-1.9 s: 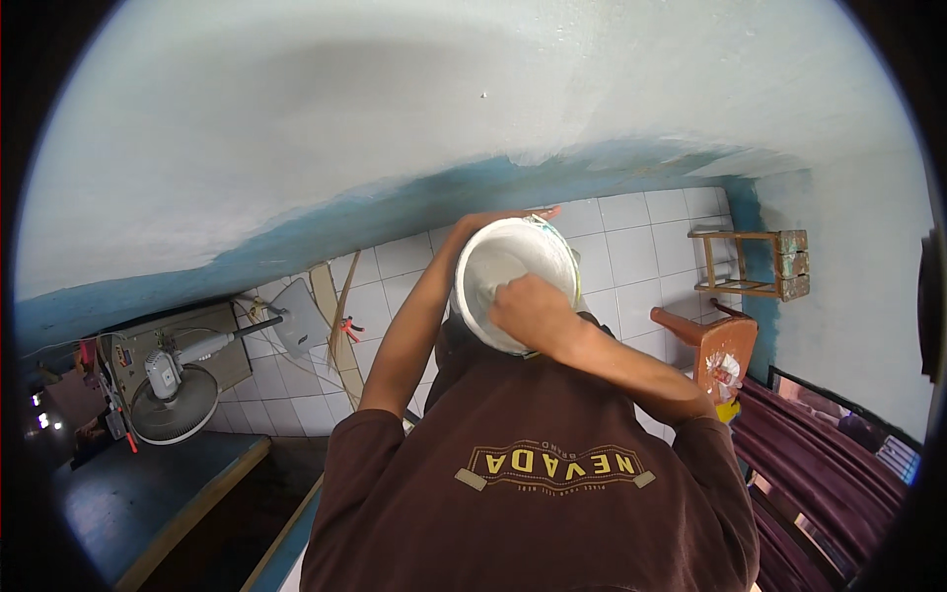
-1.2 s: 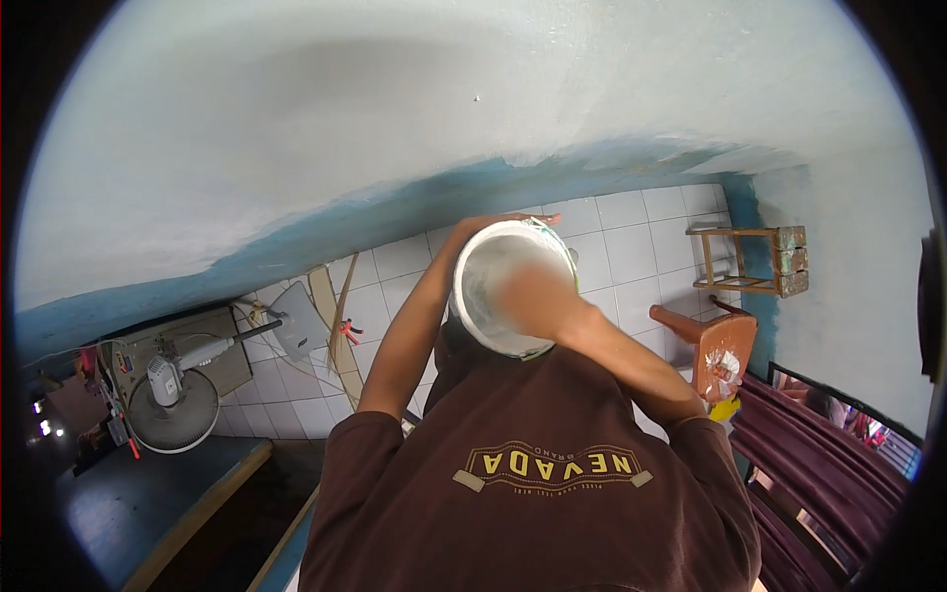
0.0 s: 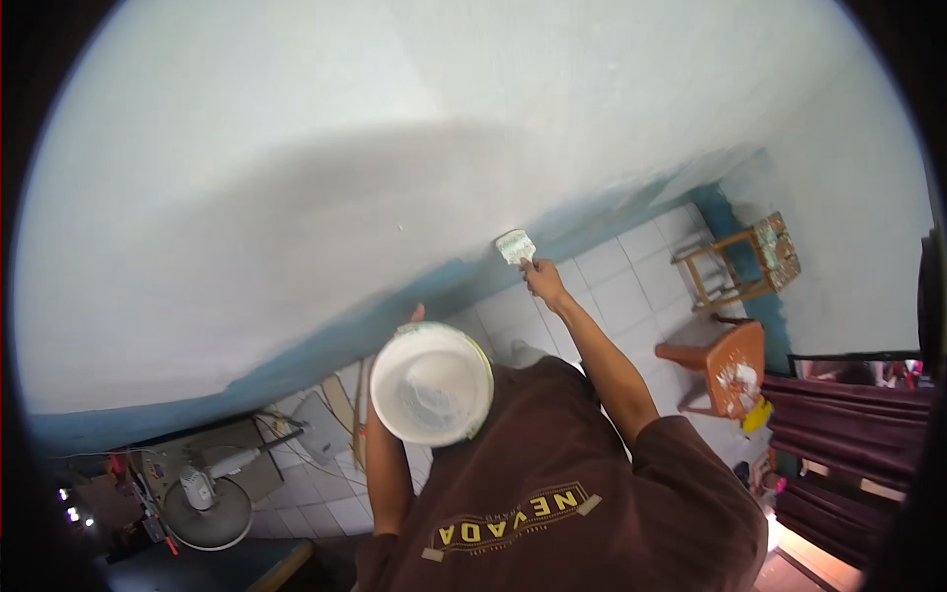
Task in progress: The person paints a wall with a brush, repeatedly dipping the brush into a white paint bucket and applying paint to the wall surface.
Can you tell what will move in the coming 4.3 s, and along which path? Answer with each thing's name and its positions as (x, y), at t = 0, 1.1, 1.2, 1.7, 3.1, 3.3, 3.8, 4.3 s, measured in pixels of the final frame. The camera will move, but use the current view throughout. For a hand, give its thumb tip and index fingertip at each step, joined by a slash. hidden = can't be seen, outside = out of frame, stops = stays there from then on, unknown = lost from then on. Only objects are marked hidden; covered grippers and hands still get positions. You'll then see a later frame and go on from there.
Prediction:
white paint bucket: (432, 383) (424, 379) (425, 379) (440, 401) (461, 396) (461, 393) (455, 394) (471, 387)
wide paintbrush: (516, 249) (493, 241) (491, 219) (494, 247) (491, 158) (486, 172) (500, 221) (493, 194)
left hand: (414, 313)/(430, 340) (411, 309)/(425, 330) (418, 309)/(433, 330) (424, 335)/(435, 350) (445, 344)/(460, 341) (440, 336)/(459, 338) (428, 327)/(454, 352) (448, 327)/(466, 340)
right hand: (517, 256)/(515, 269) (497, 248)/(495, 272) (499, 229)/(496, 258) (503, 255)/(504, 278) (505, 190)/(506, 234) (503, 199)/(502, 230) (503, 232)/(505, 262) (505, 215)/(502, 236)

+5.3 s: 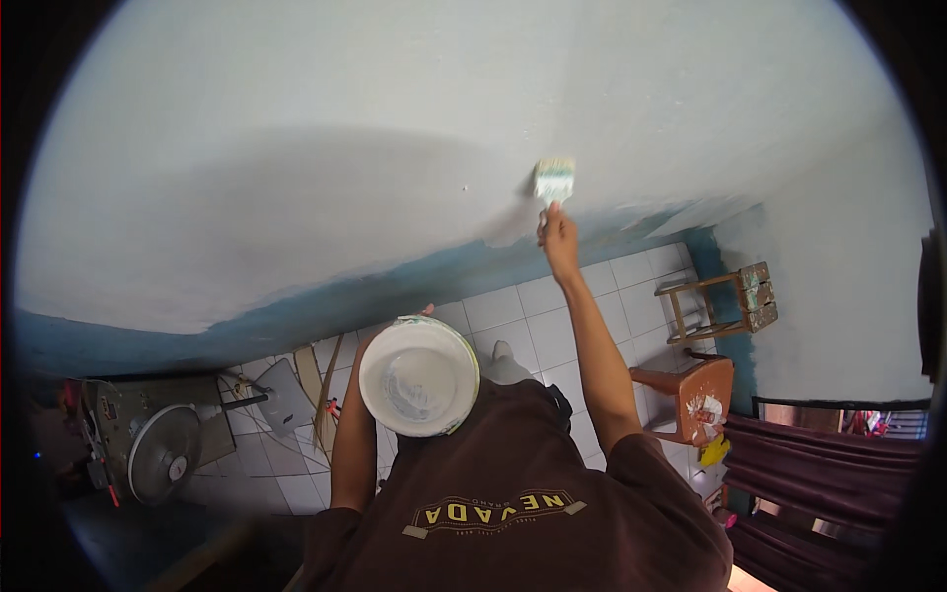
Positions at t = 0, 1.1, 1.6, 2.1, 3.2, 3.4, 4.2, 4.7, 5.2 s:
white paint bucket: (419, 376) (418, 369) (453, 369) (458, 391) (448, 393) (450, 374) (416, 364) (404, 375) (409, 384)
wide paintbrush: (555, 184) (529, 226) (517, 228) (514, 259) (525, 226) (548, 178) (588, 160) (542, 230) (603, 88)
left hand: (406, 318)/(425, 311) (423, 300)/(429, 316) (456, 298)/(454, 315) (459, 323)/(461, 337) (443, 327)/(446, 340) (450, 311)/(455, 323) (410, 306)/(426, 310) (395, 308)/(407, 316) (399, 319)/(412, 329)
right hand: (558, 200)/(543, 226) (533, 237)/(530, 259) (521, 243)/(518, 264) (517, 266)/(517, 281) (528, 238)/(524, 263) (557, 205)/(546, 240) (597, 180)/(591, 219) (546, 239)/(542, 263) (619, 111)/(611, 149)

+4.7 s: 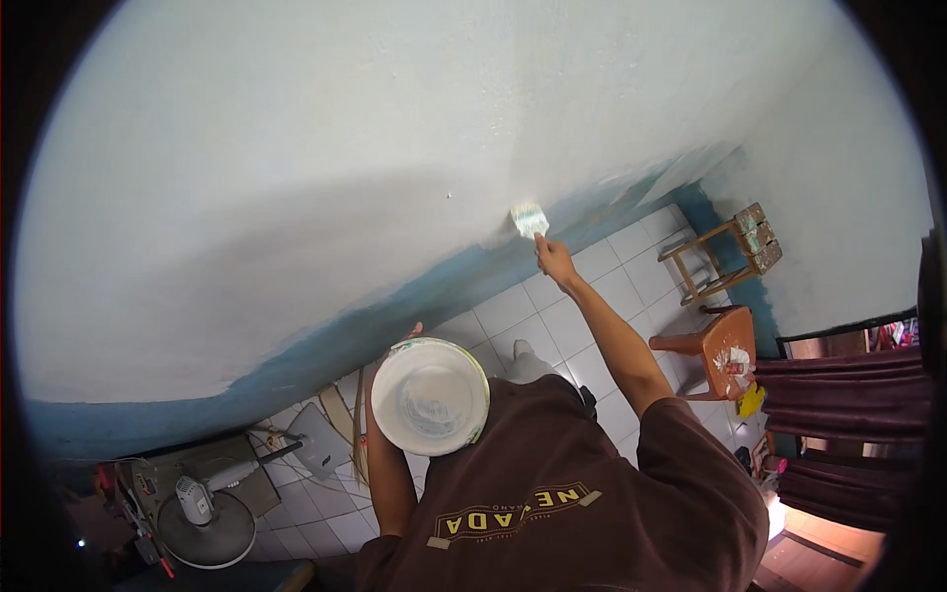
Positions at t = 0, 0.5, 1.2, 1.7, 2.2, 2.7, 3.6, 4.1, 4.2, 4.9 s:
white paint bucket: (431, 395) (438, 403) (434, 413) (438, 408) (437, 401) (440, 409) (443, 414) stops
wide paintbrush: (531, 222) (556, 68) (535, 157) (536, 127) (539, 111) (533, 163) (534, 190) (555, 33) (526, 88) (557, 3)
left hand: (406, 332)/(420, 336) (412, 342)/(428, 349) (416, 346)/(428, 367) (419, 357)/(435, 352) (421, 357)/(435, 350) (416, 359)/(432, 352) (432, 382)/(442, 362) (428, 374)/(441, 356) (431, 381)/(442, 360) (431, 386)/(444, 367)
right hand: (537, 230)/(539, 254) (577, 86)/(578, 126) (548, 165)/(551, 191) (542, 150)/(539, 179) (548, 119)/(552, 153) (533, 181)/(534, 210) (541, 193)/(547, 220) (561, 73)/(563, 125) (537, 116)/(540, 157) (570, 36)/(569, 90)

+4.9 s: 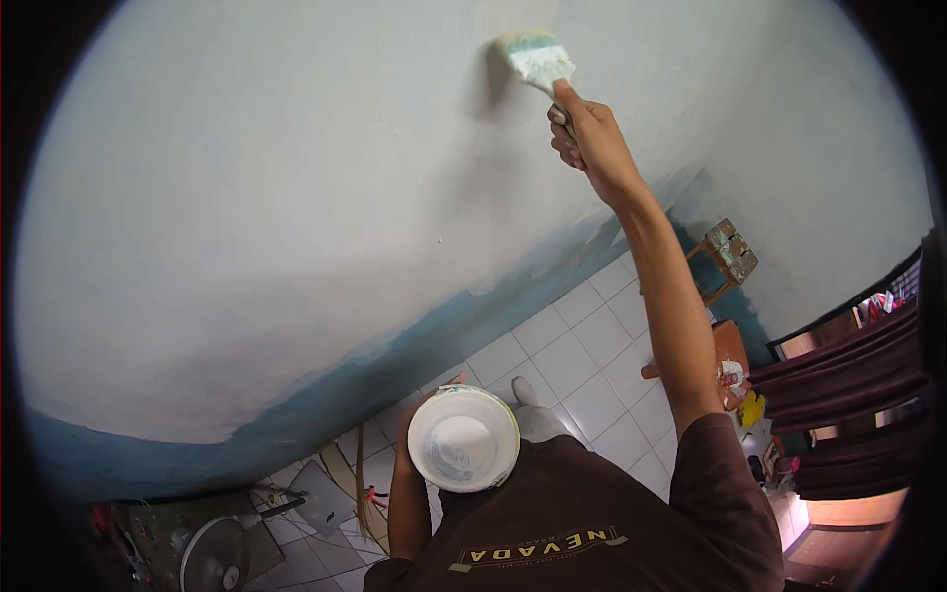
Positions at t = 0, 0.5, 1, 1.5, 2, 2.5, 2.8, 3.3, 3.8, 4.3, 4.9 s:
wide paintbrush: (540, 65) (523, 244) (524, 126) (516, 184) (520, 75) (509, 100) outside (507, 158) outside (501, 183) (471, 11)
right hand: (551, 91)/(553, 134) (527, 238)/(531, 260) (533, 147)/(529, 186) (526, 189)/(528, 212) (531, 96)/(529, 135) (528, 89)/(530, 100) outside (518, 156)/(522, 183) outside (511, 183)/(515, 198) (484, 25)/(483, 63)

